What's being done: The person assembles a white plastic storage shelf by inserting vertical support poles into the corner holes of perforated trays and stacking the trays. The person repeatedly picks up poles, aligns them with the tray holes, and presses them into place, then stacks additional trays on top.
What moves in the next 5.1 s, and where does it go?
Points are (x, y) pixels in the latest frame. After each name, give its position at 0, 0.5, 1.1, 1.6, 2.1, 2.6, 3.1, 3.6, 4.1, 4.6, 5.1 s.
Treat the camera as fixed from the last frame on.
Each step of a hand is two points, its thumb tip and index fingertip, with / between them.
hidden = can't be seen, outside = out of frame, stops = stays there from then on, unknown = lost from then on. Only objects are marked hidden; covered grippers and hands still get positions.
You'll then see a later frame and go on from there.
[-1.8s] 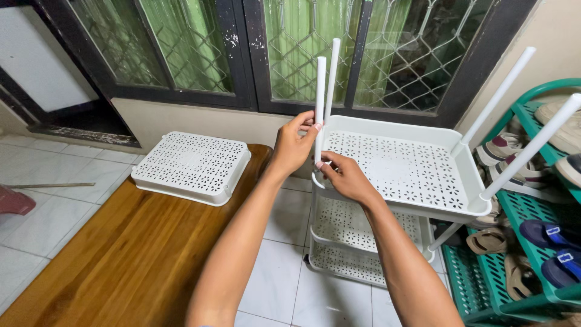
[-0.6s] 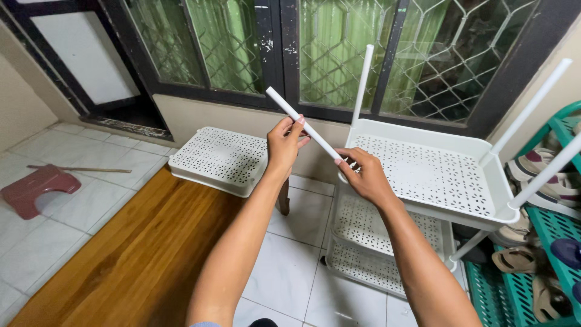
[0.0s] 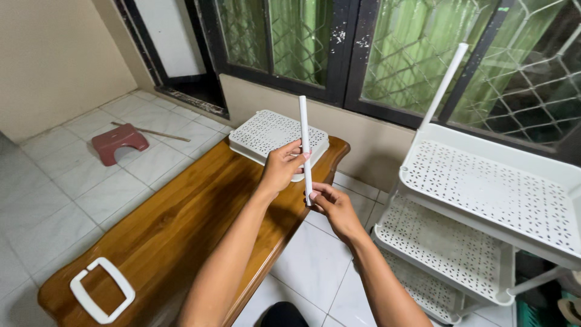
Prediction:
white plastic pole: (306, 151) (249, 163) (134, 243) (118, 259) (113, 264) (115, 265) (119, 266) hidden hidden hidden hidden
left hand: (307, 156)/(307, 141) (257, 177)/(252, 160) (153, 251)/(133, 236) (145, 266)/(130, 255) (141, 273)/(131, 264) (142, 266)/(132, 256) (244, 197)/(241, 184) (419, 183)/(422, 170) (559, 214)/(564, 203) outside outside
right hand: (314, 194)/(308, 188) (267, 208)/(262, 200) (173, 270)/(168, 264) (159, 280)/(154, 270) (155, 287)/(147, 272) (172, 273)/(167, 264) (279, 190)/(278, 179) (450, 193)/(452, 180) outside outside outside

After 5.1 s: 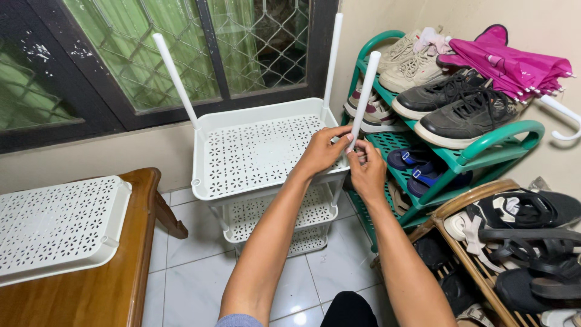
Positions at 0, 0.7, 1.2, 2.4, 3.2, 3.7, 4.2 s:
white plastic pole: (363, 101) (369, 100) (362, 94) (342, 97) (277, 130) (268, 142) (216, 151)
left hand: (351, 138)/(353, 126) (354, 140)/(356, 128) (353, 137)/(353, 124) (346, 133)/(345, 120) (264, 126)/(266, 118) (239, 138)/(239, 131) (195, 140)/(191, 126)
right hand: (350, 151)/(355, 142) (351, 151)/(354, 138) (349, 151)/(353, 140) (347, 150)/(353, 138) (327, 145)/(323, 134) (320, 148)/(314, 137) (273, 166)/(267, 153)

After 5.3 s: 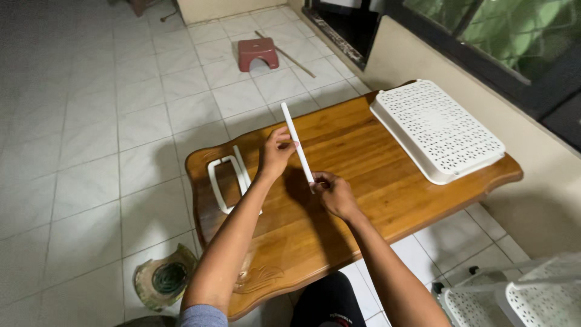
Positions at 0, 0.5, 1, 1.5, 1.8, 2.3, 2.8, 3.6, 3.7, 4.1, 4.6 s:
white plastic pole: (298, 147) (255, 167) (250, 170) (249, 171) (250, 172) (253, 173) (251, 179) hidden hidden hidden hidden
left hand: (296, 145)/(287, 129) (257, 170)/(249, 157) (256, 176)/(251, 166) (255, 178)/(250, 168) (255, 179)/(250, 168) (257, 179)/(251, 167) (328, 160)/(328, 149) outside outside outside outside
right hand: (314, 185)/(312, 178) (271, 197)/(272, 191) (265, 200)/(264, 187) (263, 200)/(261, 188) (263, 200)/(261, 189) (267, 202)/(264, 193) (376, 180)/(377, 171) outside outside outside outside

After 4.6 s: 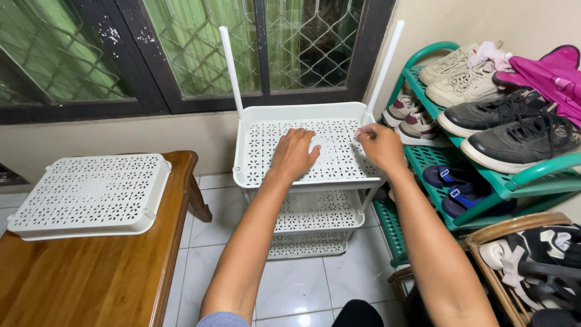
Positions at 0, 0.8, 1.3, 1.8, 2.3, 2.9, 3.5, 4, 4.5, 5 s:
white plastic pole: (385, 66) (387, 64) (387, 63) (387, 63) (386, 62) (386, 62) (388, 58) (359, 64) (341, 89) (302, 110)
left hand: (318, 149)/(313, 135) (315, 146)/(308, 134) (315, 148)/(307, 136) (315, 148)/(308, 136) (315, 149)/(308, 136) (315, 149)/(308, 136) (314, 148)/(307, 136) (312, 144)/(305, 134) (308, 135)/(305, 128) (301, 124)/(298, 115)
right hand: (359, 136)/(363, 133) (366, 107)/(376, 105) (369, 106)/(374, 104) (366, 107)/(374, 108) (367, 106)/(374, 107) (366, 107)/(374, 105) (365, 104)/(373, 101) (355, 117)/(358, 116) (342, 137)/(337, 132) (330, 152)/(326, 147)

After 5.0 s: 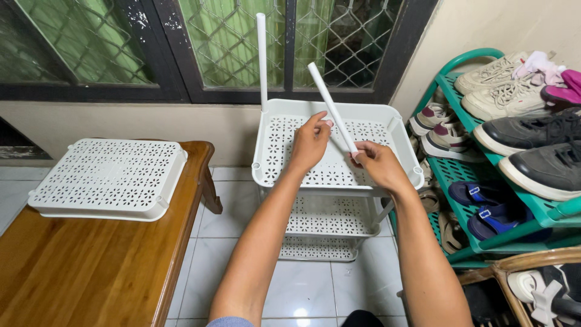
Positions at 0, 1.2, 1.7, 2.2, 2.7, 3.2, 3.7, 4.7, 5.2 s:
white plastic pole: (333, 110) (326, 120) (322, 120) (302, 184) (264, 228) (143, 260) outside outside outside
left hand: (329, 124)/(326, 114) (320, 119)/(318, 109) (317, 119)/(313, 108) (296, 166)/(303, 149) (271, 219)/(269, 199) (170, 243)/(163, 223) (11, 319)/(1, 302) outside outside
right hand: (356, 156)/(352, 150) (358, 157)/(354, 149) (357, 152)/(353, 140) (313, 232)/(303, 216) (280, 269)/(274, 252) (193, 289)/(187, 281) outside outside outside

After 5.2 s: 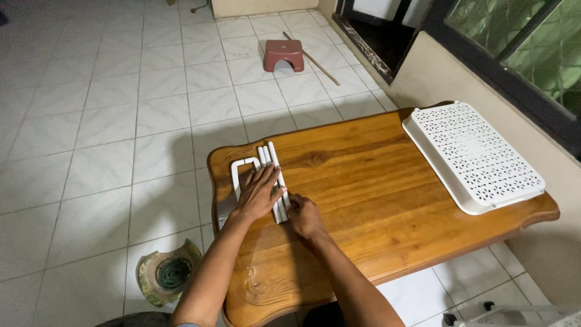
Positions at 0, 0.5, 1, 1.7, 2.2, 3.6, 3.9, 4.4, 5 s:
left hand: (285, 188)/(277, 166) (283, 188)/(276, 168) (310, 173)/(304, 152) outside outside outside outside outside outside
right hand: (289, 207)/(288, 199) (291, 207)/(290, 194) (374, 199)/(374, 191) outside outside outside outside outside outside

